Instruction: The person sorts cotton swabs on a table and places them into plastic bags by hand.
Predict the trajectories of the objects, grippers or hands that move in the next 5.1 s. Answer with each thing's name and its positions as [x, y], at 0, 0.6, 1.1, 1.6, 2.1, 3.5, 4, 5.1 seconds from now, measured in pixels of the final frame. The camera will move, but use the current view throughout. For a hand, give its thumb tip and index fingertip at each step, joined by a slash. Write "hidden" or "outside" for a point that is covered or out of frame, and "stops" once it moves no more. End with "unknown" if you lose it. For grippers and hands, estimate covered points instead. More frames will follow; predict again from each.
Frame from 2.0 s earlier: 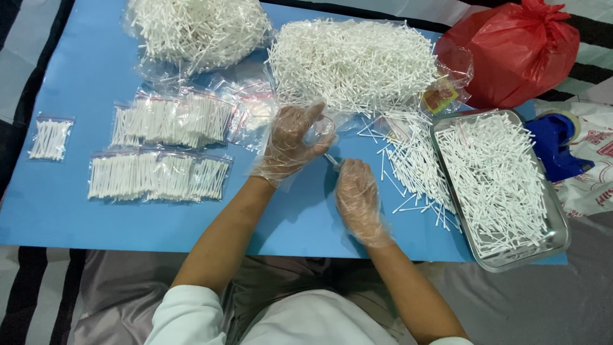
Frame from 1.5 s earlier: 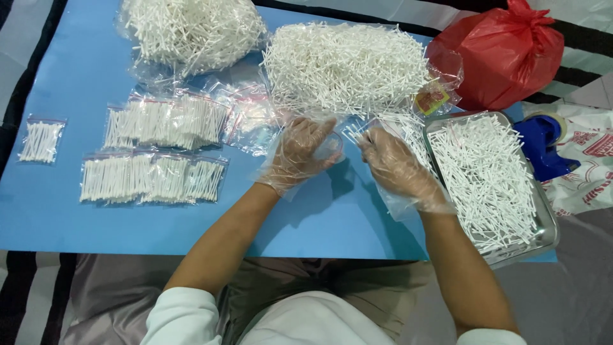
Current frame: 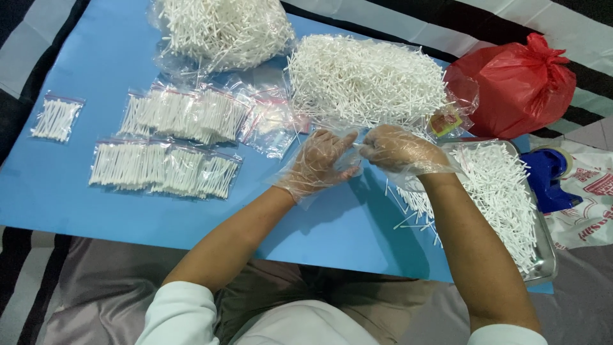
small zip bag of cotton swabs: [349, 153] [349, 154] [348, 154] [354, 150] [353, 149] [349, 161] [352, 167] [345, 160]
left hand: [354, 167]/[356, 132] [361, 168]/[359, 126] [357, 164]/[354, 121] [356, 168]/[357, 123] [353, 150]/[354, 133] [351, 158]/[346, 155] [362, 165]/[359, 156] [349, 164]/[342, 155]
right hand: [363, 149]/[372, 158] [356, 142]/[358, 138] [367, 146]/[382, 115] [372, 161]/[387, 116] [359, 152]/[359, 148] [367, 155]/[367, 147] [362, 160]/[361, 151] [355, 162]/[351, 162]

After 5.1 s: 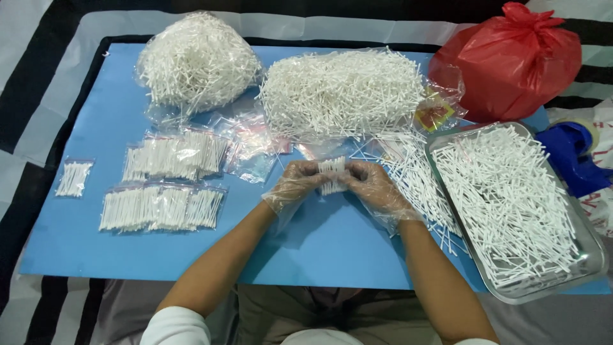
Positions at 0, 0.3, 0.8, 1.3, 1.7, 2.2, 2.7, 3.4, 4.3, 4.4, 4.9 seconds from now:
small zip bag of cotton swabs: [332, 176] [332, 178] [331, 182] [327, 176] [328, 179] [326, 184] [215, 201] hidden [221, 210] stops
left hand: [337, 179]/[332, 171] [331, 179]/[327, 179] [331, 180]/[327, 185] [330, 178]/[327, 174] [331, 183]/[329, 178] [321, 184]/[325, 177] [188, 201]/[178, 179] [233, 193]/[228, 180] [386, 211]/[397, 187] [385, 204]/[396, 183] [389, 202]/[399, 187]
right hand: [340, 177]/[338, 177] [344, 172]/[344, 165] [345, 171]/[345, 172] [338, 174]/[340, 177] [336, 175]/[337, 177] [332, 177]/[334, 181] [221, 203]/[223, 185] [286, 216]/[284, 209] [435, 202]/[452, 195] [435, 199]/[453, 189] [431, 197]/[449, 200]

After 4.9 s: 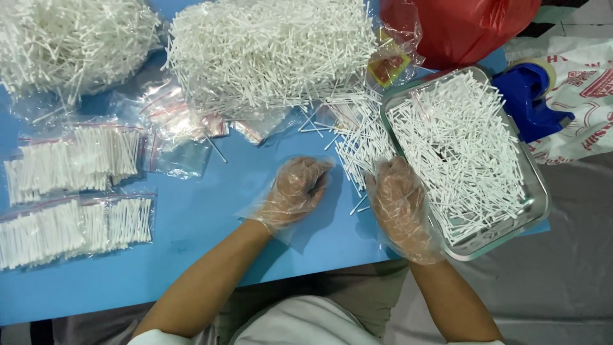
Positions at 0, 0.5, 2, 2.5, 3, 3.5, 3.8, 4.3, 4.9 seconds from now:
small bunch of cotton swabs: hidden hidden [316, 170] [314, 154] [303, 137] [293, 131] [299, 135] [291, 128] [285, 118]
left hand: [324, 184]/[332, 166] [321, 177]/[327, 171] [306, 156]/[317, 163] [315, 155]/[321, 159] [305, 145]/[312, 144] [292, 139]/[300, 146] [296, 138]/[303, 147] [288, 133]/[297, 141] [289, 120]/[294, 126]
right hand: [365, 172]/[382, 175] [386, 169]/[390, 176] [323, 172]/[333, 200] [305, 160]/[310, 170] [303, 146]/[303, 147] [306, 127]/[299, 108] [311, 126]/[305, 120] [333, 107]/[332, 106] [297, 132]/[303, 134]

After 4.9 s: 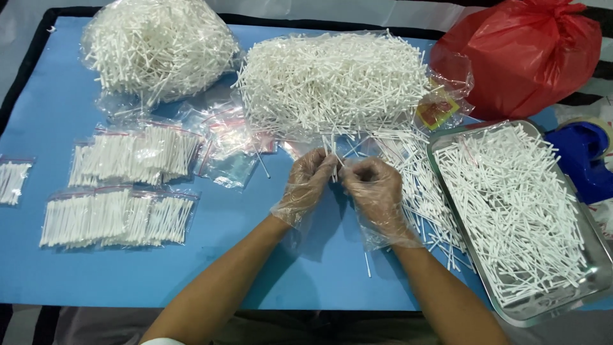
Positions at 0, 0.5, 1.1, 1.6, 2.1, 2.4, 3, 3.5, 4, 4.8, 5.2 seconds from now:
small bunch of cotton swabs: [331, 153] [344, 159] [339, 164] [340, 163] [346, 164] [346, 164] [344, 161] [347, 174] [350, 178] [331, 167] [337, 165]
left hand: [335, 156]/[338, 162] [338, 165]/[345, 168] [339, 168]/[344, 170] [338, 165]/[343, 171] [342, 166]/[347, 175] [340, 166]/[346, 175] [339, 164]/[344, 173] [342, 174]/[349, 183] [338, 182]/[351, 184] [340, 172]/[337, 155] [341, 166]/[346, 173]
right hand: [342, 168]/[347, 171] [334, 181]/[337, 179] [345, 169]/[347, 147] [357, 158]/[351, 146] [346, 169]/[349, 162] [345, 169]/[347, 167] [356, 160]/[353, 145] [356, 157]/[357, 160] [395, 168]/[402, 165] [348, 183]/[342, 190] [333, 177]/[331, 192]

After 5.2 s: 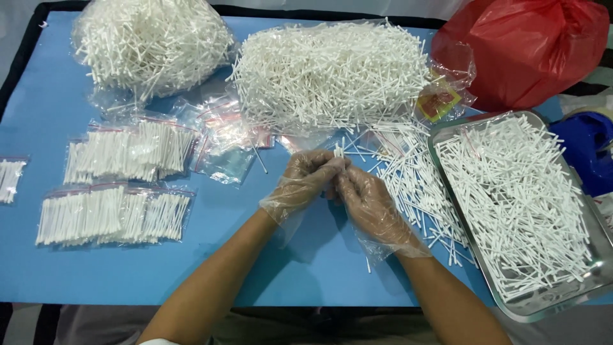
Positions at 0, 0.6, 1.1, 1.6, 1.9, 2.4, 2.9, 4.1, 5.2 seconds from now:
small bunch of cotton swabs: [339, 160] [335, 165] [339, 171] [338, 164] [337, 171] [307, 191] [297, 202] [308, 206] [308, 206]
single white cotton swab: [367, 257] [367, 257] [367, 257] [367, 257] [367, 257] [367, 257] [367, 257] [373, 256] [389, 236]
left hand: [343, 161]/[349, 168] [342, 157]/[349, 167] [344, 168]/[350, 174] [349, 162]/[347, 153] [339, 170]/[344, 171] [307, 198]/[301, 208] [301, 197]/[287, 197] [383, 258]/[371, 245] [374, 239]/[386, 230]
right hand: [335, 173]/[333, 189] [330, 190]/[350, 158] [327, 195]/[344, 140] [336, 176]/[345, 163] [335, 181]/[332, 186] [340, 173]/[340, 173] [341, 172]/[341, 171] [379, 156]/[376, 159] [399, 241]/[398, 239]

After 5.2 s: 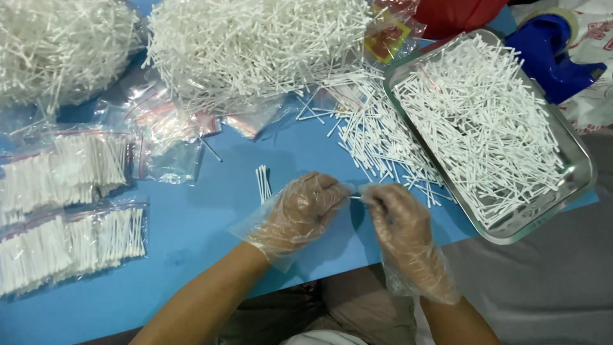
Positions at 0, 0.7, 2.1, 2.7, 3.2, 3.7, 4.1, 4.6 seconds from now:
single white cotton swab: [352, 196] [332, 173] [335, 181] [336, 177] [347, 188] [343, 191] [327, 172] [323, 162]
single white cotton swab: hidden [376, 185] [371, 189] [350, 178] [351, 185] [348, 191] [332, 171] [327, 161]
single white cotton swab: hidden hidden hidden [357, 213] [357, 213] [357, 213] [353, 207] [333, 156]
left hand: [340, 202]/[350, 190] [337, 170]/[345, 180] [343, 176]/[345, 188] [344, 172]/[348, 177] [344, 192]/[349, 202] [350, 189]/[357, 194] [335, 169]/[341, 174] [328, 162]/[331, 165]
right hand: [366, 198]/[364, 196] [362, 203]/[375, 196] [373, 180]/[374, 182] [353, 184]/[352, 187] [360, 184]/[360, 194] [359, 180]/[352, 161] [364, 213]/[364, 207] [345, 171]/[341, 162]

